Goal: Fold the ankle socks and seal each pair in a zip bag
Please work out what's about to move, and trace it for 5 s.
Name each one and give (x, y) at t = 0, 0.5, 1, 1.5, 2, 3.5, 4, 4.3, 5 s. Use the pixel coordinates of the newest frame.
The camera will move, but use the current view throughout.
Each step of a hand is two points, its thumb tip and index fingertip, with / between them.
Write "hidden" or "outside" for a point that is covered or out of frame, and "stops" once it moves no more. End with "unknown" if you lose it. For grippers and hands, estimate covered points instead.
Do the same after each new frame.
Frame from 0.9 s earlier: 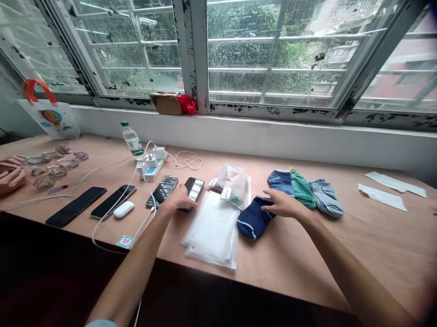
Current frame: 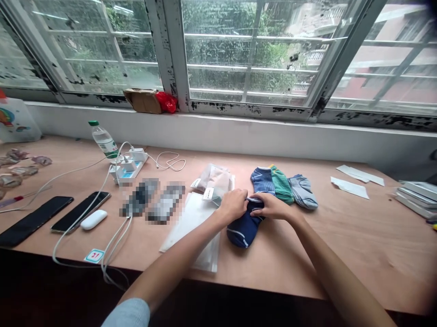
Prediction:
left hand: (248, 201)/(247, 199) (246, 199)/(246, 200) (257, 207)/(255, 206) (244, 201)/(243, 199) (248, 201)/(248, 202) (250, 201)/(252, 193) (245, 201)/(244, 194) (244, 202)/(241, 191) (247, 195)/(247, 195)
right hand: (251, 214)/(248, 201) (250, 210)/(251, 193) (257, 204)/(255, 204) (262, 206)/(258, 211) (261, 203)/(256, 197) (262, 206)/(250, 193) (262, 205)/(255, 207) stops

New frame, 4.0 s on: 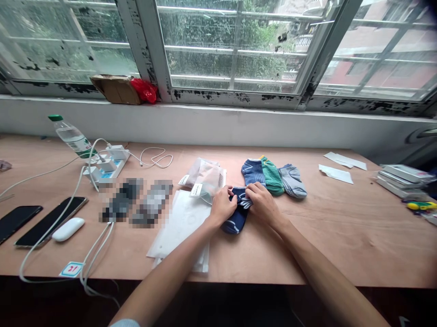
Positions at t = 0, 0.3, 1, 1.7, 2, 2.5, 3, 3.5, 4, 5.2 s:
navy ankle socks: (237, 212) (237, 212) (237, 213) (237, 212) (237, 212) (238, 212) (239, 211) (240, 214) (231, 202) (236, 188)
frosted zip bag: (184, 228) (184, 228) (184, 228) (184, 228) (184, 228) (184, 228) (184, 228) (184, 228) (184, 228) (195, 211)
left hand: (236, 196)/(235, 188) (235, 196)/(232, 186) (238, 190)/(238, 190) (236, 194)/(232, 194) (234, 195)/(232, 197) (241, 191)/(240, 194) (236, 193)/(232, 188) (250, 209)/(245, 190) unknown
right hand: (253, 199)/(246, 201) (253, 199)/(246, 201) (251, 196)/(247, 198) (251, 198)/(247, 201) (251, 198)/(247, 202) (253, 197)/(245, 191) (251, 199)/(246, 199) (248, 202)/(248, 196) (234, 197)/(233, 191) (239, 189)/(237, 183)

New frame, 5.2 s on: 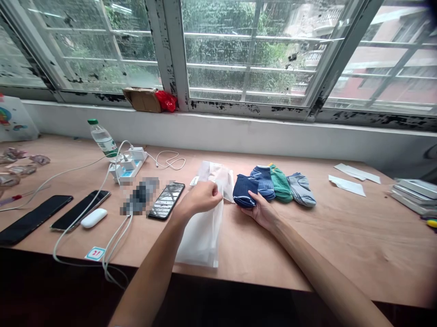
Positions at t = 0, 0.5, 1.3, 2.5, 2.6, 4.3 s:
navy ankle socks: (245, 191) (256, 186) (254, 185) (255, 194) (253, 196) hidden
frosted zip bag: (207, 209) (226, 199) (227, 197) (225, 196) (225, 196) (237, 190)
left hand: (217, 195)/(213, 201) (242, 185)/(241, 190) (244, 183)/(242, 187) (249, 184)/(246, 188) (249, 183)/(246, 187) (260, 201)/(259, 203)
right hand: (248, 192)/(246, 186) (260, 188)/(256, 181) (246, 196)/(249, 183) (244, 199)/(245, 192) (242, 206)/(244, 193) unknown

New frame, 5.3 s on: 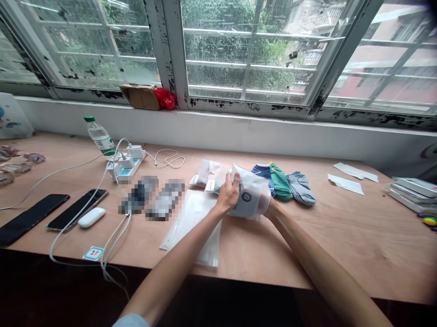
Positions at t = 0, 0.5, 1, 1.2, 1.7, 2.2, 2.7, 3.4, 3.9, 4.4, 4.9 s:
navy ankle socks: (244, 197) (248, 197) (253, 198) (244, 194) (227, 185) (227, 185) (229, 187) (235, 192) (239, 189) (236, 187) (231, 181)
frosted zip bag: (247, 193) (250, 195) (257, 196) (247, 192) (225, 184) (227, 185) (230, 188) (237, 192) (240, 189) (236, 186) (231, 180)
left hand: (238, 174)/(239, 178) (241, 177)/(240, 179) (251, 186)/(245, 184) (242, 178)/(237, 178) (222, 173)/(214, 168) (244, 207)/(242, 210) (246, 210)/(244, 210) (251, 216)/(249, 218) (253, 212)/(251, 213) (217, 184)/(209, 174) (216, 175)/(207, 171)
right hand: (249, 184)/(244, 186) (251, 186)/(248, 190) (249, 184)/(246, 190) (259, 175)/(256, 182) (244, 199)/(243, 204) (244, 201)/(244, 198) (247, 206)/(246, 195) (248, 181)/(254, 175) (247, 175)/(250, 176) (237, 186)/(245, 173) (230, 197)/(231, 179)

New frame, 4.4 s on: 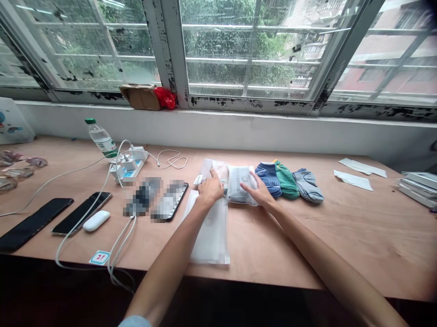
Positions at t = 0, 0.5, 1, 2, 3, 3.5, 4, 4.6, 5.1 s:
navy ankle socks: (241, 186) (236, 180) (239, 178) (238, 173) stops
blue striped ankle socks: (268, 180) (268, 180) (268, 180) (249, 207) (247, 213) stops
frosted zip bag: (242, 185) (236, 179) (238, 176) stops
left hand: (222, 184)/(213, 174) (220, 174)/(210, 170) (236, 176)/(230, 165) (244, 186)/(243, 184) (254, 196)/(251, 193) (242, 191)/(239, 187) (251, 197)/(251, 198) (241, 191)/(240, 190) (254, 198)/(251, 200)
right hand: (242, 185)/(249, 172) (235, 196)/(235, 178) (247, 194)/(243, 181) (246, 223)/(240, 215) (256, 199)/(252, 200) (257, 204)/(254, 206) (254, 200)/(254, 192) (258, 204)/(254, 204) (258, 205)/(250, 196)

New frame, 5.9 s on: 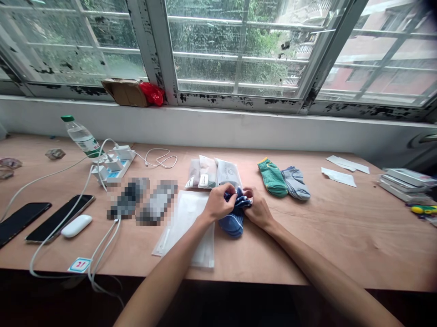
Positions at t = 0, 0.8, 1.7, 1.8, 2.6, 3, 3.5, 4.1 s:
blue striped ankle socks: (234, 214) (234, 213) (232, 211) (233, 211) (235, 202) (242, 197) (248, 187) (260, 186)
frosted zip bag: (192, 228) (192, 228) (192, 228) (192, 228) (192, 228) (197, 231) (205, 192) (225, 191)
left hand: (236, 195)/(236, 196) (234, 193)/(234, 194) (226, 194)/(221, 196) (228, 194)/(228, 195) (230, 188)/(226, 192) (216, 215)/(212, 217) (222, 179)/(221, 182) (245, 182)/(242, 189)
right hand: (247, 205)/(242, 193) (246, 205)/(241, 193) (244, 207)/(239, 202) (244, 207)/(239, 202) (239, 200)/(236, 190) (240, 198)/(239, 189) (249, 188)/(247, 182) (240, 195)/(241, 185)

